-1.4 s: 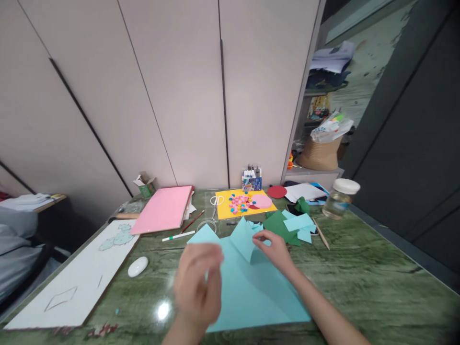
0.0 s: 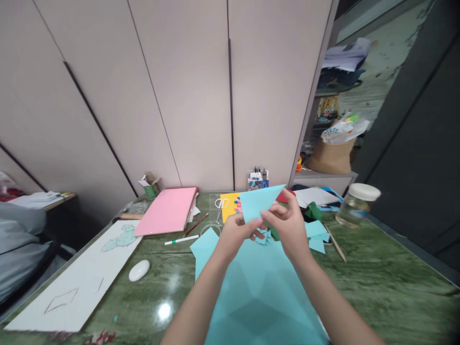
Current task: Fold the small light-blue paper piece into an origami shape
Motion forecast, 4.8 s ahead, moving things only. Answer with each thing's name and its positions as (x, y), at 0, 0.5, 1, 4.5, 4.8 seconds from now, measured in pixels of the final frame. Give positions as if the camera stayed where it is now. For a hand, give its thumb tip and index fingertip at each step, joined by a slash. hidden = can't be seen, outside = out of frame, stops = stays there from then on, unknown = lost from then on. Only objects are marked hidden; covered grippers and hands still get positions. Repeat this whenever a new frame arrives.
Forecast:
light-blue paper square: (257, 203) (256, 203) (271, 193) (260, 202) (258, 208)
left hand: (260, 219)/(264, 224) (257, 219)/(257, 225) (251, 215)/(252, 223) unknown
right hand: (263, 210)/(278, 188) (271, 204)/(275, 191) (294, 194)/(300, 184) (276, 202)/(277, 203) (277, 206)/(275, 205)

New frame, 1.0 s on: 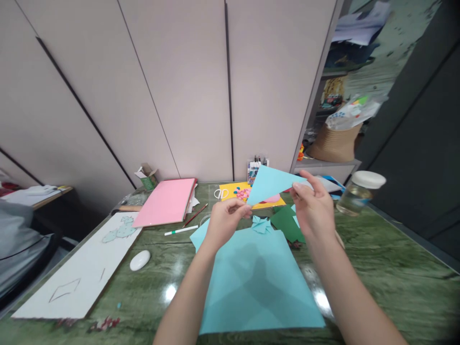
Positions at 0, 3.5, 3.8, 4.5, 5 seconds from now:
light-blue paper square: (272, 183) (260, 192) (258, 199) (255, 205) (253, 204)
right hand: (296, 183)/(303, 172) (277, 193)/(278, 193) (278, 196)/(276, 195) (272, 201)/(267, 196) (264, 205)/(258, 189)

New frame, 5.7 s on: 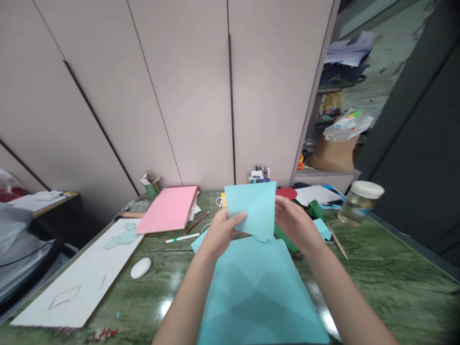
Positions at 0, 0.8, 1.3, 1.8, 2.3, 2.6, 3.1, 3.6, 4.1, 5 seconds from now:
light-blue paper square: (252, 208) (256, 204) (261, 204) (272, 197) (258, 212) (257, 212) (261, 214) (259, 217) (256, 215) (242, 213)
left hand: (247, 213)/(250, 213) (261, 222)/(256, 227) (259, 222)/(255, 227) (246, 214)/(245, 220) (246, 209)/(258, 209) (246, 208)/(258, 210) (257, 224)/(261, 209) (262, 236)/(260, 213) (251, 215)/(248, 210) (225, 196)/(244, 198)
right hand: (279, 201)/(262, 198) (259, 214)/(267, 224) (291, 196)/(292, 201) (304, 191)/(303, 194) (286, 199)/(284, 204) (284, 201)/(284, 204) (283, 201)/(282, 204) (279, 202)/(276, 202) (269, 211)/(261, 202) (272, 217)/(250, 212)

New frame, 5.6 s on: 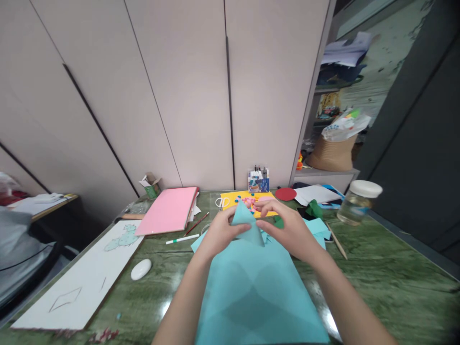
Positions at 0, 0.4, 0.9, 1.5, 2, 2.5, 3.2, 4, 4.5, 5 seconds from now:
light-blue paper square: (247, 222) (250, 221) (259, 218) (258, 221) (258, 220) (258, 219) (260, 220) (263, 219) (263, 215) (258, 208)
left hand: (252, 227)/(254, 210) (255, 229)/(252, 207) (249, 216)/(243, 204) (247, 216)/(243, 207) (246, 216)/(243, 207) (246, 217)/(243, 206) (246, 218)/(241, 207) (251, 222)/(254, 214) (255, 226)/(252, 204) (253, 226)/(242, 195)
right hand: (258, 224)/(256, 218) (255, 228)/(250, 217) (262, 215)/(257, 210) (261, 216)/(259, 216) (260, 215)/(258, 215) (260, 215)/(257, 215) (262, 217)/(259, 211) (263, 215)/(260, 211) (264, 216)/(259, 214) (265, 214)/(273, 226)

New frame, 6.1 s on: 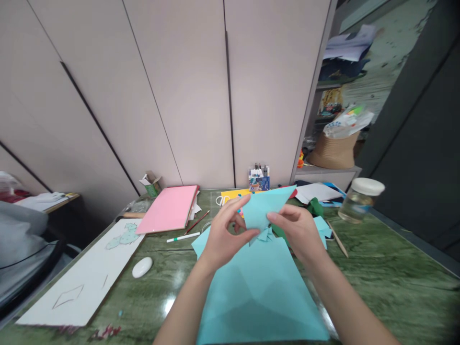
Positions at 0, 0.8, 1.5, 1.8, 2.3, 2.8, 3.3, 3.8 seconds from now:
left hand: (257, 231)/(248, 196) (256, 232)/(255, 205) (260, 234)/(261, 206) (261, 234)/(262, 206) (258, 230)/(255, 201) (257, 227)/(253, 199) (251, 218)/(249, 198) (252, 222)/(247, 196)
right hand: (266, 215)/(274, 224) (272, 210)/(277, 219) (301, 194)/(300, 196) (303, 191)/(301, 196) (279, 202)/(286, 218) (267, 209)/(273, 222) (260, 212)/(267, 226) (257, 214)/(264, 226)

